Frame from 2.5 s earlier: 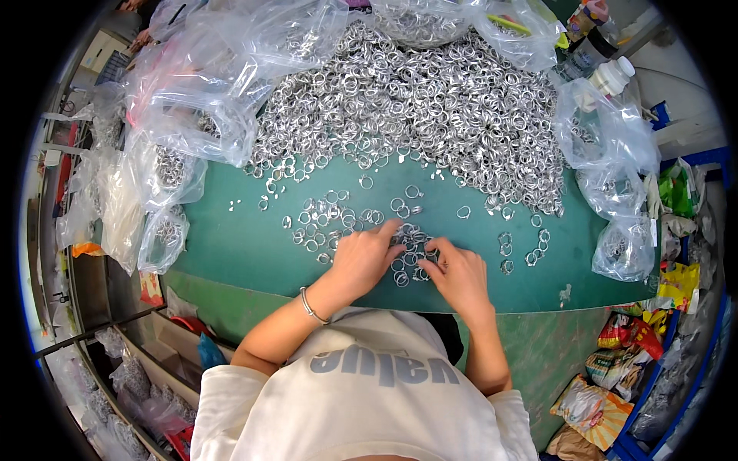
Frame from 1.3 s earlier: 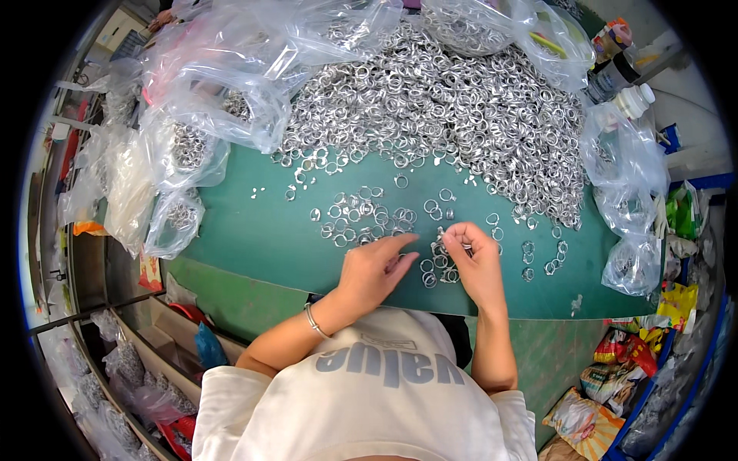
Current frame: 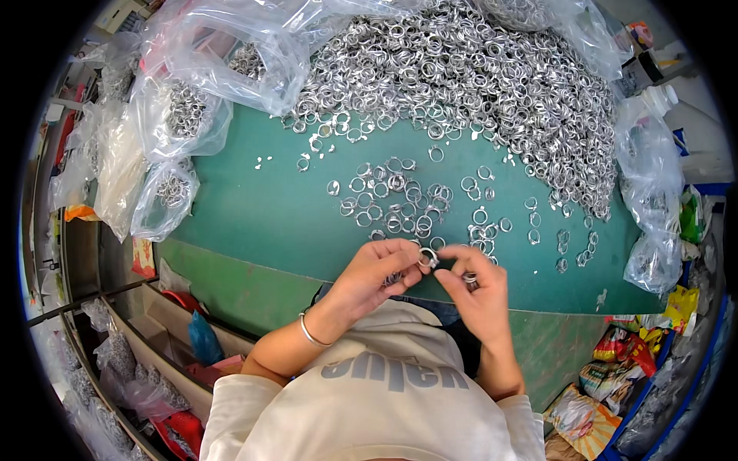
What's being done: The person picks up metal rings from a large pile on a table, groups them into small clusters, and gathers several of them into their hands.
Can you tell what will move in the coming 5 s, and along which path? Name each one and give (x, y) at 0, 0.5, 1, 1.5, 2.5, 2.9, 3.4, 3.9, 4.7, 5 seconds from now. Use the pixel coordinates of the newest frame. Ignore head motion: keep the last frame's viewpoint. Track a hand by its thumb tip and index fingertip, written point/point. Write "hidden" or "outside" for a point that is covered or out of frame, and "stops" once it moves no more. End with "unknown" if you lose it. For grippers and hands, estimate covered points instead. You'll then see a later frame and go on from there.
handful of silver rings: (392, 278) (394, 285) (406, 282) (434, 284) (445, 288) (470, 265) (467, 269) (457, 275) stops
silver metal ring: hidden hidden hidden hidden hidden (501, 243) (496, 249) (494, 266) (490, 274) (483, 266)
left hand: (414, 252)/(422, 261) (418, 277)/(424, 292) (431, 275)/(427, 271) (465, 285)/(465, 270) (467, 303)/(453, 298) (489, 260)/(499, 240) (491, 244)/(495, 247) (489, 264)/(486, 265) (487, 279)/(484, 273) (481, 250)/(485, 261)
right hand: (437, 271)/(443, 254) (479, 275)/(492, 261) (483, 264)/(496, 252) (470, 281)/(473, 274) (526, 249)/(534, 241) (510, 252)/(515, 247) (503, 256)/(495, 249) (490, 266)/(489, 269) (486, 270)/(487, 275) (486, 270)/(485, 273)

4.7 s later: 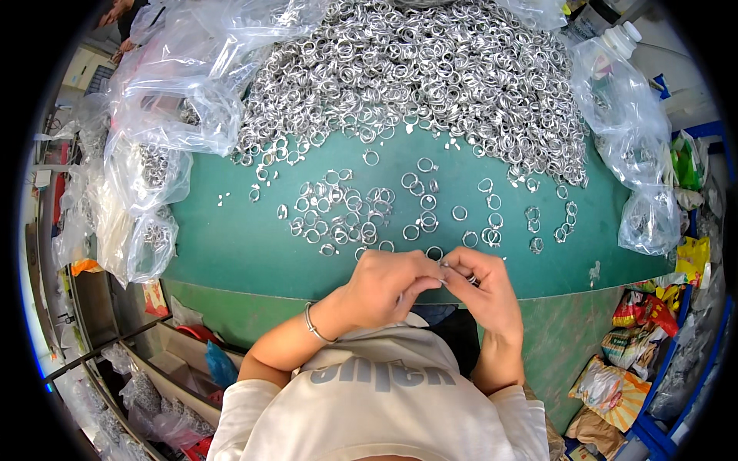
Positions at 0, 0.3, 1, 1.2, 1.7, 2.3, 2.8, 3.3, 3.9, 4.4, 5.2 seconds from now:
handful of silver rings: (402, 279) (402, 280) (404, 278) (411, 283) (417, 274) (424, 264) (431, 272) (431, 250) (366, 262) (318, 269) (319, 248)
silver metal ring: (443, 271) (434, 264) (459, 269) hidden hidden hidden hidden hidden hidden hidden hidden
silver metal ring: hidden hidden hidden hidden hidden hidden hidden hidden hidden (333, 248) (341, 232)
left hand: (437, 277)/(432, 272) (424, 248)/(435, 258) (415, 250)/(430, 260) (427, 252)/(444, 274) (434, 242)/(447, 266) (439, 230)/(455, 229) (458, 240)/(468, 251) (455, 246)/(468, 235) (405, 280)/(406, 270) (334, 259)/(326, 244) (337, 237)/(334, 228)
right hand: (440, 267)/(442, 272) (439, 267)/(441, 270) (455, 275)/(457, 278) (442, 279)/(448, 274) (470, 245)/(478, 229) (527, 241)/(538, 233) (537, 224)/(541, 223) (530, 210)/(536, 205) (472, 245)/(465, 242) (389, 232)/(393, 222) (392, 234)/(390, 225)

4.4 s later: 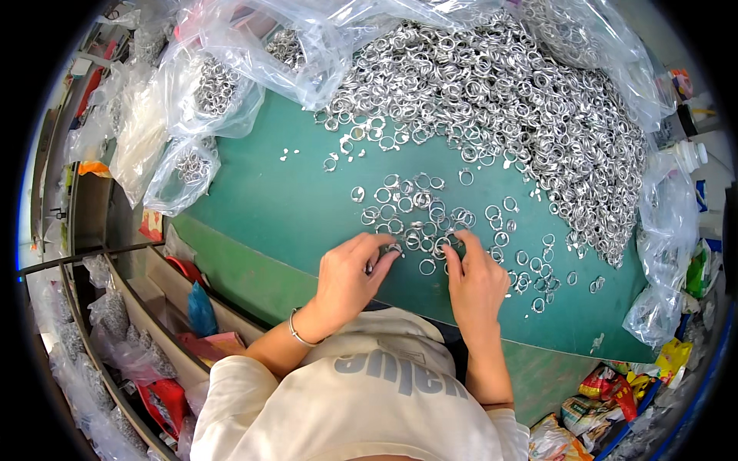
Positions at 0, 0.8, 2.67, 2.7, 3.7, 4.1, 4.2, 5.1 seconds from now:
handful of silver rings: (371, 264) (382, 244) (390, 266) (389, 267) (380, 265) (382, 269) (383, 267) (372, 277)
a few silver rings: hidden (458, 240) (465, 258) (466, 256) (442, 296) (446, 306) (447, 307) (453, 291)
silver metal ring: (394, 248) (410, 236) (424, 245) (424, 246) (425, 270) (427, 273) (432, 280) hidden
left hand: (390, 258)/(389, 242) (404, 239)/(404, 229) (411, 245)/(417, 241) (411, 245)/(418, 242) (413, 265)/(423, 265) (415, 264)/(429, 264) (415, 265)/(431, 264) (382, 251)/(401, 260)
right hand: (452, 251)/(460, 243) (454, 253)/(457, 245) (472, 251)/(461, 242) (471, 251)/(458, 242) (434, 270)/(426, 270) (448, 268)/(427, 288) (447, 269)/(429, 291) (471, 254)/(463, 257)

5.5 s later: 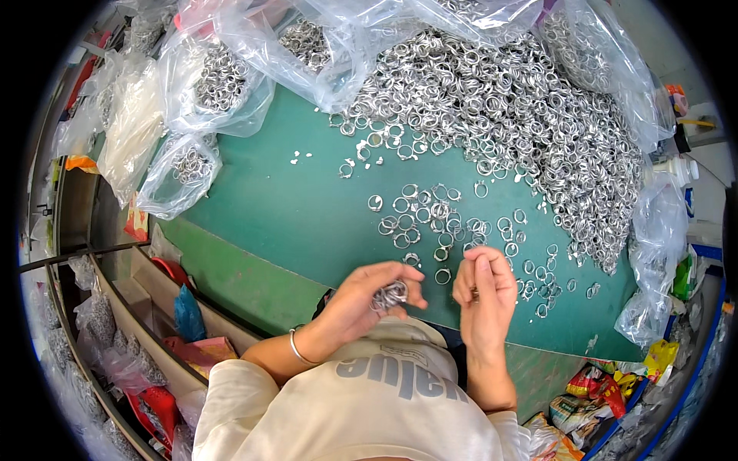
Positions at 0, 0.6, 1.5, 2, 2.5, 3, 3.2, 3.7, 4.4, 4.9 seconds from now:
handful of silver rings: (390, 296) (418, 301) (381, 291) (351, 284) (356, 272) (344, 269) (339, 266) (327, 258) (364, 182) (606, 253)
left hand: (398, 264)/(421, 284) (424, 263)/(450, 282) (401, 282)/(416, 294) (358, 247)/(384, 250) (358, 238)/(379, 247) (346, 236)/(368, 244) (337, 236)/(360, 242) (322, 223)/(341, 225) (355, 155)/(374, 150) (620, 232)/(622, 233)
right hand: (468, 264)/(456, 256) (479, 284)/(465, 263) (409, 262)/(408, 228) (389, 225)/(390, 212) (369, 187)/(373, 151) (374, 195)/(371, 163) (342, 262)/(323, 226) outside (472, 357)/(460, 323) (605, 287)/(608, 260)

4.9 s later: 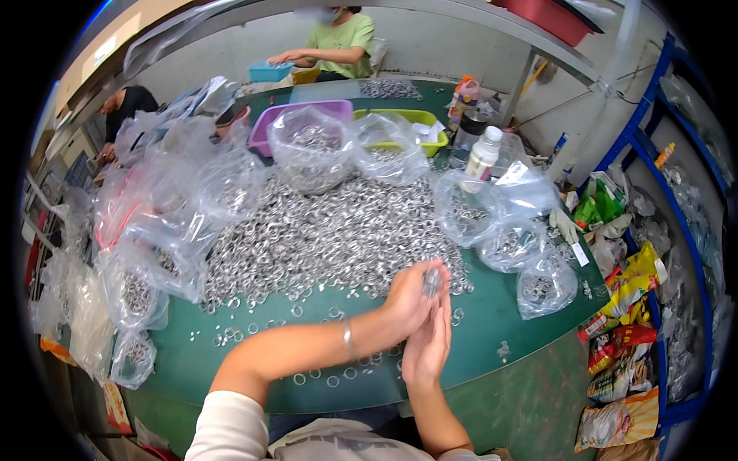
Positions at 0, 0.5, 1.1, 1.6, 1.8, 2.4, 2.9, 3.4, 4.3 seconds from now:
small bunch of silver rings: hidden hidden hidden (340, 320) (358, 328) (377, 320) (396, 350) (371, 360) (384, 349)
left hand: (427, 257)/(438, 255) (406, 245)/(416, 237) (295, 357)/(295, 335) (288, 351)/(292, 332) (296, 349)/(307, 330) (297, 329)/(304, 313) (331, 342)/(338, 335) (333, 362)/(333, 346) (328, 362)/(330, 350)
right hand: (436, 309)/(436, 286) (423, 337)/(424, 313) (352, 356)/(343, 332) (343, 324)/(342, 317) (364, 321)/(354, 321) (381, 307)/(377, 315) (371, 352)/(371, 338) (352, 358)/(352, 346) (371, 342)/(373, 335)

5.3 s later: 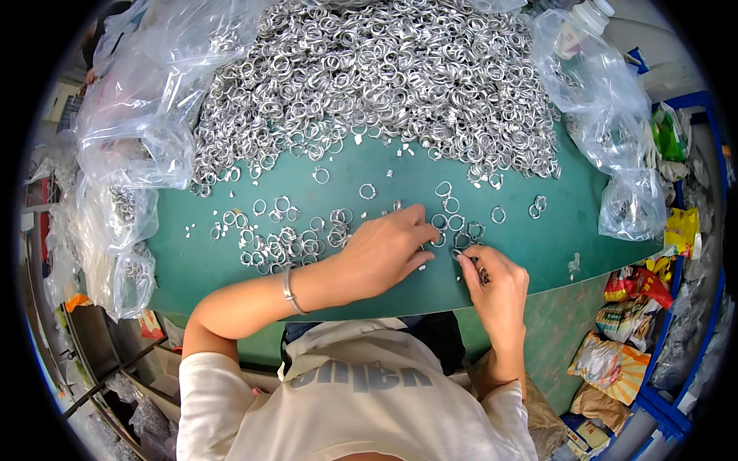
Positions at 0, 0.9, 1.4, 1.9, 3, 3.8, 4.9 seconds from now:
small bunch of silver rings: (483, 275) (519, 283) (514, 242) (519, 261) hidden (365, 255) (347, 240)
left hand: (426, 255)/(432, 238) (402, 268)/(406, 276) (357, 295)/(354, 288) (333, 283)/(329, 271) (294, 277)/(286, 266) (290, 261)/(284, 244) (277, 269)/(269, 252)
right hand: (458, 258)/(466, 255) (502, 260)/(500, 262) (502, 228)/(509, 217) (490, 241)/(495, 233) (348, 255)/(345, 244) (342, 248)/(345, 246) (322, 244)/(317, 243)

